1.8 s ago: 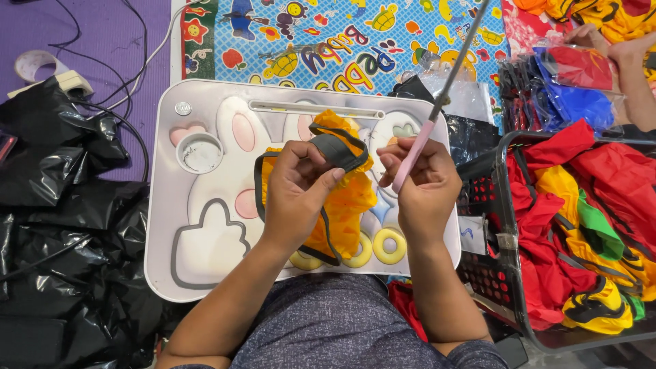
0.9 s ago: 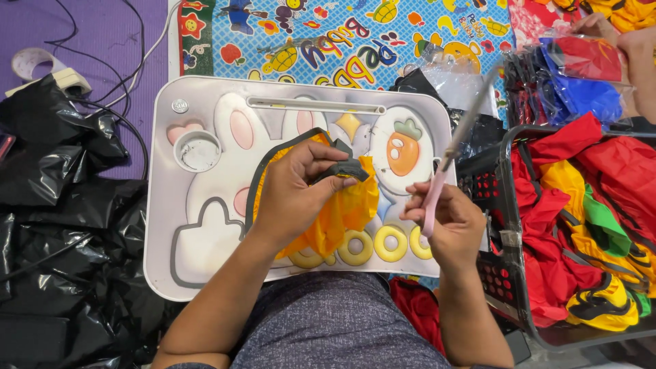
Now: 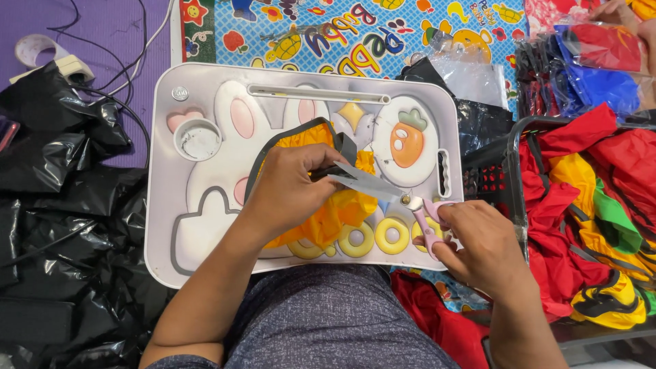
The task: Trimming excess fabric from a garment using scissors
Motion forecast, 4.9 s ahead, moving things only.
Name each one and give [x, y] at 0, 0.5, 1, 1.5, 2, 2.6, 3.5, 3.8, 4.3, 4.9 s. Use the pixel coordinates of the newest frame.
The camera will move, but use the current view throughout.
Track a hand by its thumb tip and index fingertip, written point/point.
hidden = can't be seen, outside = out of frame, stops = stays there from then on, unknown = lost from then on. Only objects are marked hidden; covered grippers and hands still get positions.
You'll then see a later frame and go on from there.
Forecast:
pink-handled scissors: [405, 200] [397, 201] [399, 200] [396, 204] [393, 201] [391, 197] [412, 181] [395, 199] [375, 208] [411, 195]
left hand: [344, 180]/[348, 167] [344, 184]/[345, 175] [342, 189]/[343, 177] [333, 178]/[339, 168] [338, 181]/[340, 170] [337, 174]/[336, 159] [337, 172]/[338, 156] [342, 172]/[335, 154] [344, 182]/[348, 156] [354, 180]/[342, 172]
right hand: [432, 231]/[434, 217] [426, 236]/[430, 224] [430, 234]/[433, 229] [410, 246]/[424, 226] [413, 236]/[422, 229] [390, 241]/[410, 223] [392, 233]/[409, 218] [374, 257]/[392, 227] [361, 257]/[380, 238] [391, 247]/[405, 228]

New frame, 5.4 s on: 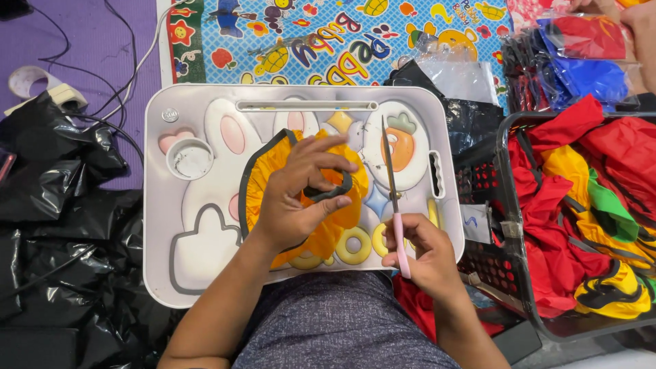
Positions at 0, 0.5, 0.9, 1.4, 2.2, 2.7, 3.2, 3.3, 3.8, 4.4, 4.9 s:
pink-handled scissors: [395, 196] [394, 214] [396, 211] [402, 209] [395, 210] [425, 137] [392, 126] [383, 132] [437, 170] [407, 208] [407, 208]
left hand: [355, 200]/[333, 197] [350, 196]/[334, 185] [355, 203]/[343, 194] [353, 201]/[341, 191] [350, 197]/[345, 190] [356, 198]/[351, 190] [355, 196]/[344, 157] [359, 197]/[351, 165] [380, 204]/[367, 168] [357, 193]/[344, 157] [355, 197]/[333, 154]
right hand: [379, 259]/[390, 229] [398, 262]/[420, 237] [405, 267]/[425, 236] [428, 251]/[438, 246] [399, 253]/[427, 243] [372, 196]/[397, 177] [357, 184]/[377, 170] [352, 191]/[368, 177] [384, 211]/[409, 199] [410, 243]/[430, 231] [423, 237]/[432, 230]

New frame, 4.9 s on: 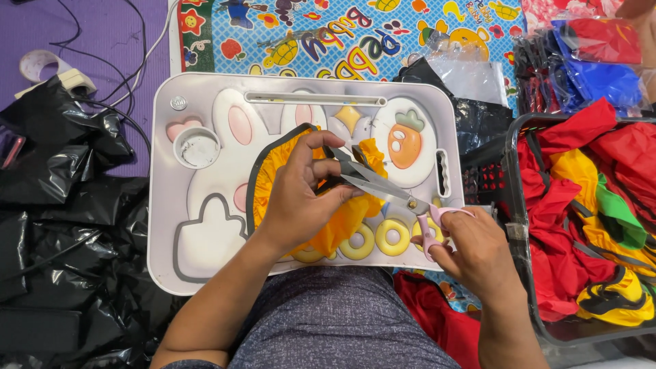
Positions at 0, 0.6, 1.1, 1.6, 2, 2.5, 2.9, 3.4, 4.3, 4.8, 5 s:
pink-handled scissors: [412, 204] [447, 189] [371, 199] [354, 195] [417, 159] [418, 123] [431, 103] [396, 90] [395, 212] stops
yellow garment with dark gray trim: [317, 191] [320, 191] [323, 192] [319, 186] [318, 178] [345, 202] [353, 215] [355, 214] [327, 164] stops
left hand: [361, 190]/[341, 146] [357, 187]/[341, 144] [334, 165]/[336, 128] [337, 168]/[331, 133] [345, 184]/[344, 144] [326, 168]/[332, 169] [335, 169]/[340, 162] [355, 195]/[360, 160] [335, 167]/[325, 149] [331, 170]/[320, 151] [330, 171]/[319, 151]
right hand: [427, 233]/[437, 226] [412, 241]/[421, 219] [370, 262]/[357, 225] [344, 262]/[340, 240] [346, 199]/[373, 183] [381, 184]/[389, 172] [392, 162]/[402, 155] [384, 145]/[389, 136] [392, 249]/[422, 248] [404, 249]/[427, 251] [413, 248]/[417, 234]

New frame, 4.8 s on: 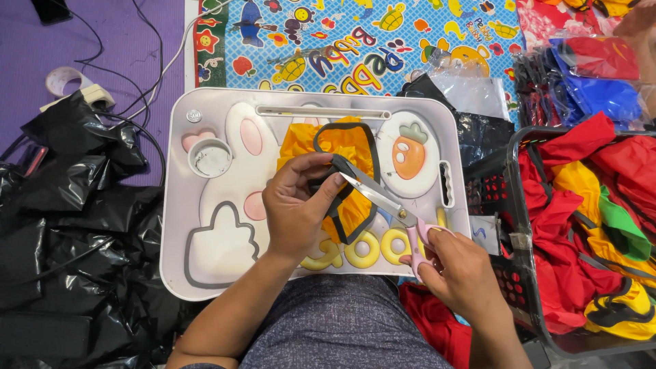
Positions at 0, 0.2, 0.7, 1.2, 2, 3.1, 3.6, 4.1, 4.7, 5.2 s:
pink-handled scissors: [403, 214] [402, 215] [401, 215] [396, 213] [399, 214] [393, 212] [405, 206] [395, 218] [403, 223] [401, 229]
yellow garment with dark gray trim: [334, 172] [335, 173] [331, 174] [330, 176] [328, 177] [326, 179] [328, 179] [330, 183] [343, 206] [348, 212]
left hand: [341, 177]/[330, 159] [340, 178]/[329, 159] [337, 180]/[327, 163] [337, 182]/[323, 160] [340, 187]/[324, 165] [333, 185]/[322, 166] [326, 176]/[325, 158] [330, 180]/[333, 170] [337, 192]/[348, 188] [342, 197]/[351, 198]
right hand: [410, 256]/[433, 257] [419, 255]/[423, 241] [413, 249]/[429, 256] [421, 255]/[425, 244] [411, 244]/[420, 240] [403, 244]/[416, 248] [382, 265]/[391, 240] [407, 260]/[414, 250] [419, 272]/[434, 252] [418, 268]/[441, 263]

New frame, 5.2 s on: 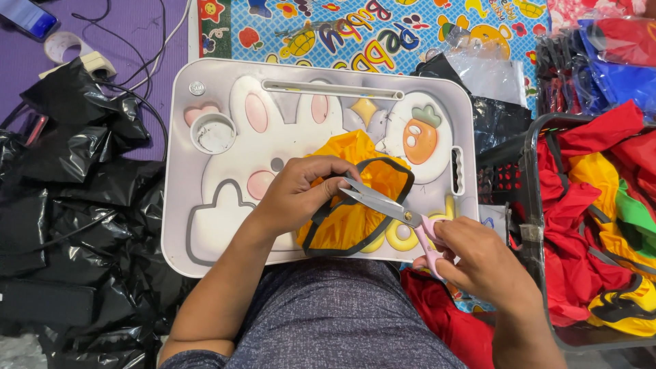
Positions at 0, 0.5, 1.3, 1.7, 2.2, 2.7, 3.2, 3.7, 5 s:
pink-handled scissors: [408, 216] [416, 213] [397, 218] [396, 217] [432, 202] [413, 213] [409, 214] [433, 205] [434, 204]
yellow garment with dark gray trim: [354, 197] [354, 198] [352, 200] [352, 199] [348, 199] [345, 198] [343, 197] [340, 195] [335, 187]
left hand: [348, 180]/[357, 182] [347, 179]/[357, 180] [344, 177]/[356, 179] [343, 178]/[355, 176] [346, 173]/[343, 177] [348, 176]/[342, 174] [347, 177]/[343, 175] [347, 177]/[339, 172] [335, 169]/[342, 162]
right hand: [423, 257]/[447, 253] [407, 272]/[431, 251] [400, 259]/[429, 260] [392, 265]/[428, 258] [415, 259]/[441, 248] [410, 271]/[432, 255] [411, 269]/[434, 258] [420, 263]/[440, 248] [413, 264]/[427, 245]

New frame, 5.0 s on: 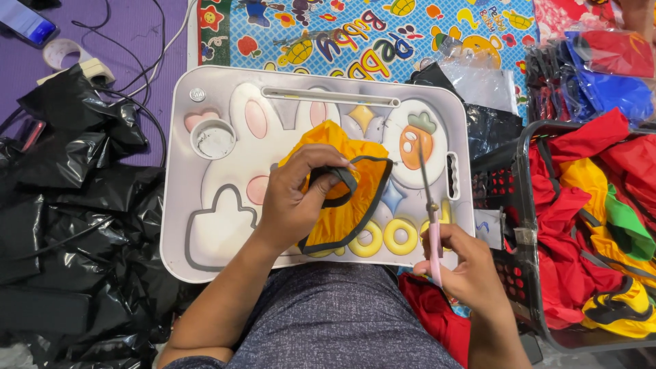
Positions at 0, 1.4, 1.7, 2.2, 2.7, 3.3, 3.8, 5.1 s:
pink-handled scissors: [432, 207] [411, 213] [401, 217] [405, 213] [400, 218] [404, 215] [447, 150] [404, 133]
yellow garment with dark gray trim: [336, 190] [346, 193] [349, 199] [350, 205] [351, 206] [351, 207] [364, 207] [355, 207]
left hand: [336, 173]/[343, 165] [334, 173]/[337, 165] [339, 177]/[340, 168] [342, 182]/[343, 175] [345, 185]/[346, 175] [343, 181]/[343, 173] [364, 174]/[370, 165] [366, 188]/[371, 180]
right hand: [412, 267]/[425, 248] [426, 256]/[429, 244] [404, 257]/[435, 249] [414, 249]/[442, 250] [406, 259]/[434, 250] [403, 257]/[431, 250] [372, 207]/[406, 178] [378, 195]/[388, 175]

